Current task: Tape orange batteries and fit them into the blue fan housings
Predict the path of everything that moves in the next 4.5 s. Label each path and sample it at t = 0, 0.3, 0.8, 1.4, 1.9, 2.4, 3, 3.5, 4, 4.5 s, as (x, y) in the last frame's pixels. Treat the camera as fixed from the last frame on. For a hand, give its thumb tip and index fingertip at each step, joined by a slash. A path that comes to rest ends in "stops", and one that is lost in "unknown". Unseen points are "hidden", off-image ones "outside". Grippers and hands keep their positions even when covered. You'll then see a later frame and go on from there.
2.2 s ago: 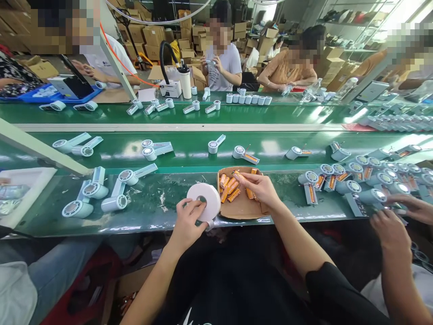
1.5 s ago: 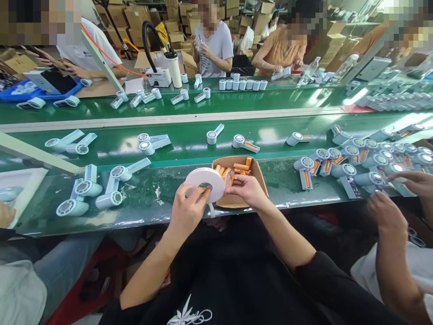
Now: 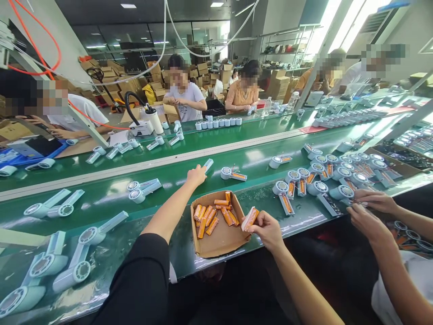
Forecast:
white tape roll: hidden (143, 245) (143, 245) (143, 245) (153, 251) (131, 252) (184, 238) (200, 242) (195, 242) (199, 239)
blue fan housing: (205, 168) (208, 184) (210, 185) (224, 181) (240, 176) stops
orange battery: (250, 219) (246, 192) (215, 179) (213, 185) (210, 194) stops
orange battery: hidden hidden hidden hidden hidden hidden hidden (214, 221) (211, 229) (219, 211)
left hand: (206, 179)/(207, 171) (203, 190)/(206, 186) (211, 183)/(209, 180) (214, 177)/(212, 174) (150, 269)/(152, 255) (144, 264)/(135, 253) (182, 258)/(183, 240) (193, 263)/(201, 247) (187, 261)/(197, 245) (212, 255)/(201, 237)
right hand: (246, 229)/(262, 225) (239, 196)/(249, 184) (216, 179)/(213, 175) (211, 185)/(211, 181) (212, 206)/(210, 205) (197, 247)/(199, 247) (215, 206)/(212, 203) (214, 218)/(222, 211) (212, 239)/(212, 221) (216, 215)/(223, 201)

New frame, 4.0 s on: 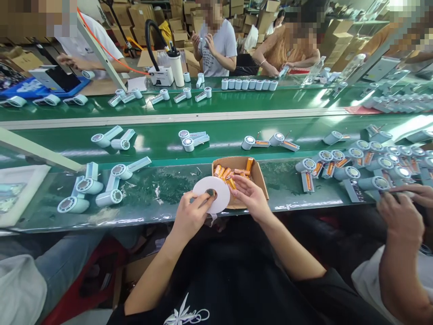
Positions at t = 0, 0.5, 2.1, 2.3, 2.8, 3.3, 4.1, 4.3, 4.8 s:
white tape roll: (211, 194) (215, 192) (185, 190) (185, 190) (185, 190) (181, 187) (195, 184) (195, 187) (198, 189)
blue fan housing: (195, 142) (195, 142) (223, 152) (222, 153) (221, 150) (243, 141) (277, 133) stops
orange battery: (231, 184) (240, 171) (263, 156) (234, 145) (227, 151) hidden hidden hidden hidden
orange battery: hidden hidden hidden hidden hidden hidden (217, 174) (226, 165) (231, 170)
left hand: (203, 206)/(214, 196) (226, 206)/(219, 190) (219, 154)/(218, 154) (222, 150)/(220, 151) (228, 147)/(224, 147) (188, 187)/(188, 179) (198, 199)/(195, 188) (199, 203)/(196, 191) (203, 205)/(199, 193)
right hand: (232, 192)/(232, 179) (238, 173)/(245, 163) (259, 158)/(264, 148) (232, 146)/(229, 140) (224, 157)/(223, 155) (245, 145)/(242, 145) (217, 177)/(213, 173) (230, 160)/(227, 157) (231, 180)/(234, 173)

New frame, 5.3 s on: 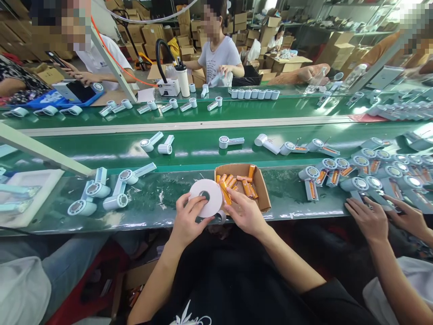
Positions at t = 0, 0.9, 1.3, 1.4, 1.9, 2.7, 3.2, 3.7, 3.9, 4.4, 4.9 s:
white tape roll: (205, 197) (184, 198) (178, 194) stops
blue fan housing: (230, 142) (230, 142) (230, 142) (230, 142) (230, 142) (230, 142) (230, 142) (252, 153) (245, 153) (251, 155) (249, 151)
orange battery: (226, 195) (298, 172) (263, 232) (275, 245) (295, 301) outside (271, 244) (279, 211) (274, 167) (259, 150) (252, 152)
left hand: (210, 214)/(206, 202) (194, 211)/(189, 201) (251, 226)/(259, 221) (259, 236)/(264, 238) (271, 263)/(261, 260) (277, 276)/(277, 278) (259, 173)/(259, 171) (247, 153)/(246, 149) (239, 156)/(241, 156) (246, 157)/(247, 156) (256, 148)/(252, 147)
right hand: (225, 207)/(224, 189) (286, 177)/(291, 168) (262, 247)/(245, 227) (271, 262)/(249, 240) (257, 292)/(250, 258) (247, 313)/(247, 289) (268, 248)/(269, 231) (278, 208)/(281, 196) (272, 171)/(276, 161) (255, 153)/(254, 146) (249, 158)/(248, 152)

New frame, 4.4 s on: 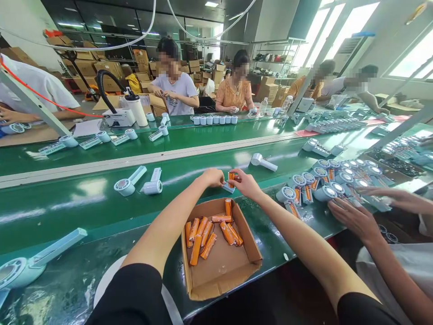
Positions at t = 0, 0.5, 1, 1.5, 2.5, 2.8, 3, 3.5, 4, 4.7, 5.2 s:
white tape roll: (110, 280) (110, 280) (110, 280) (125, 282) (197, 265) (161, 243) (169, 253) (215, 271) (228, 275) (123, 252) (123, 252)
blue fan housing: (225, 185) (222, 181) (226, 174) (259, 174) stops
blue fan housing: (154, 183) (154, 183) (154, 183) (154, 183) (154, 183) (154, 183) (154, 183) (154, 183) (154, 183) (154, 183) (202, 170)
orange battery: (232, 179) (226, 182) (244, 178) (267, 174) stops
orange battery: (228, 208) (228, 208) (228, 208) (230, 209) (249, 262) (263, 276) (267, 269) (265, 275) (287, 275) (315, 256) (316, 257)
left hand: (220, 187)/(221, 186) (229, 176)/(225, 175) (170, 242)/(170, 235) (119, 309)/(130, 283) (197, 289)/(202, 275) (176, 267)/(173, 251) (182, 276)/(179, 267) (204, 288)/(222, 281) (247, 297)/(238, 281) (187, 196)/(180, 182) (205, 185)/(203, 180)
right hand: (229, 182)/(226, 174) (223, 189)/(222, 181) (231, 177)/(228, 171) (229, 209)/(227, 205) (252, 266)/(242, 252) (264, 284)/(252, 268) (270, 279)/(262, 265) (252, 286)/(248, 263) (269, 272)/(264, 251) (312, 259)/(318, 242) (310, 258)/(318, 247)

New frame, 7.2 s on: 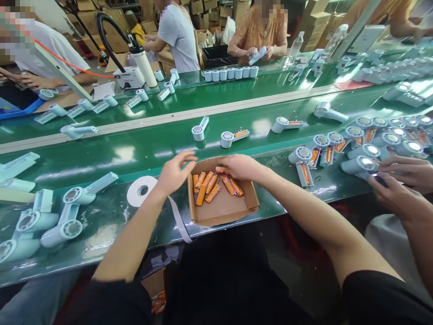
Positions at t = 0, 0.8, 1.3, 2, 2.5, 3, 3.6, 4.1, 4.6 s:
white tape roll: (143, 190) (171, 183) (181, 187) (216, 199) (222, 218) (143, 198) stops
blue fan housing: (200, 129) (200, 129) (200, 129) (200, 129) (200, 129) (200, 129) (224, 143) (220, 149) (220, 147)
orange battery: (221, 169) (218, 255) (268, 204) (246, 204) (272, 198) (315, 209) (312, 210) (233, 142) (224, 149)
left hand: (190, 164)/(192, 156) (174, 206)/(173, 198) (189, 207)/(185, 197) (204, 210)/(220, 203) (225, 232)/(224, 218) (195, 175)/(196, 160) (212, 152)/(220, 147) (218, 145)/(219, 147) (221, 142)/(223, 144)
right hand: (223, 170)/(220, 168) (215, 265)/(192, 246) (270, 210)/(266, 194) (237, 215)/(234, 200) (278, 196)/(276, 188) (312, 208)/(327, 206) (307, 209)/(323, 205) (227, 142)/(230, 135) (223, 155)/(222, 149)

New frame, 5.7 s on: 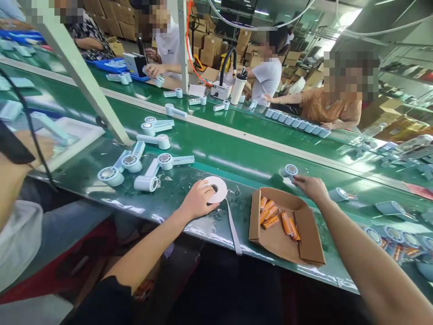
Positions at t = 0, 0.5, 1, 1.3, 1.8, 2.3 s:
white tape roll: (214, 190) (246, 191) (257, 205) (281, 214) (288, 222) (289, 226)
orange battery: hidden hidden (286, 217) (300, 215) (303, 223) (306, 233)
left hand: (218, 204)/(217, 195) (224, 207)/(233, 200) (241, 222)/(239, 209) (244, 224)/(256, 220) (248, 232)/(263, 224) (244, 231)/(265, 229)
right hand: (293, 183)/(291, 181) (265, 206)/(260, 205) (280, 220)/(283, 211) (303, 214)/(296, 202) (284, 222)/(276, 219) (309, 230)/(301, 217)

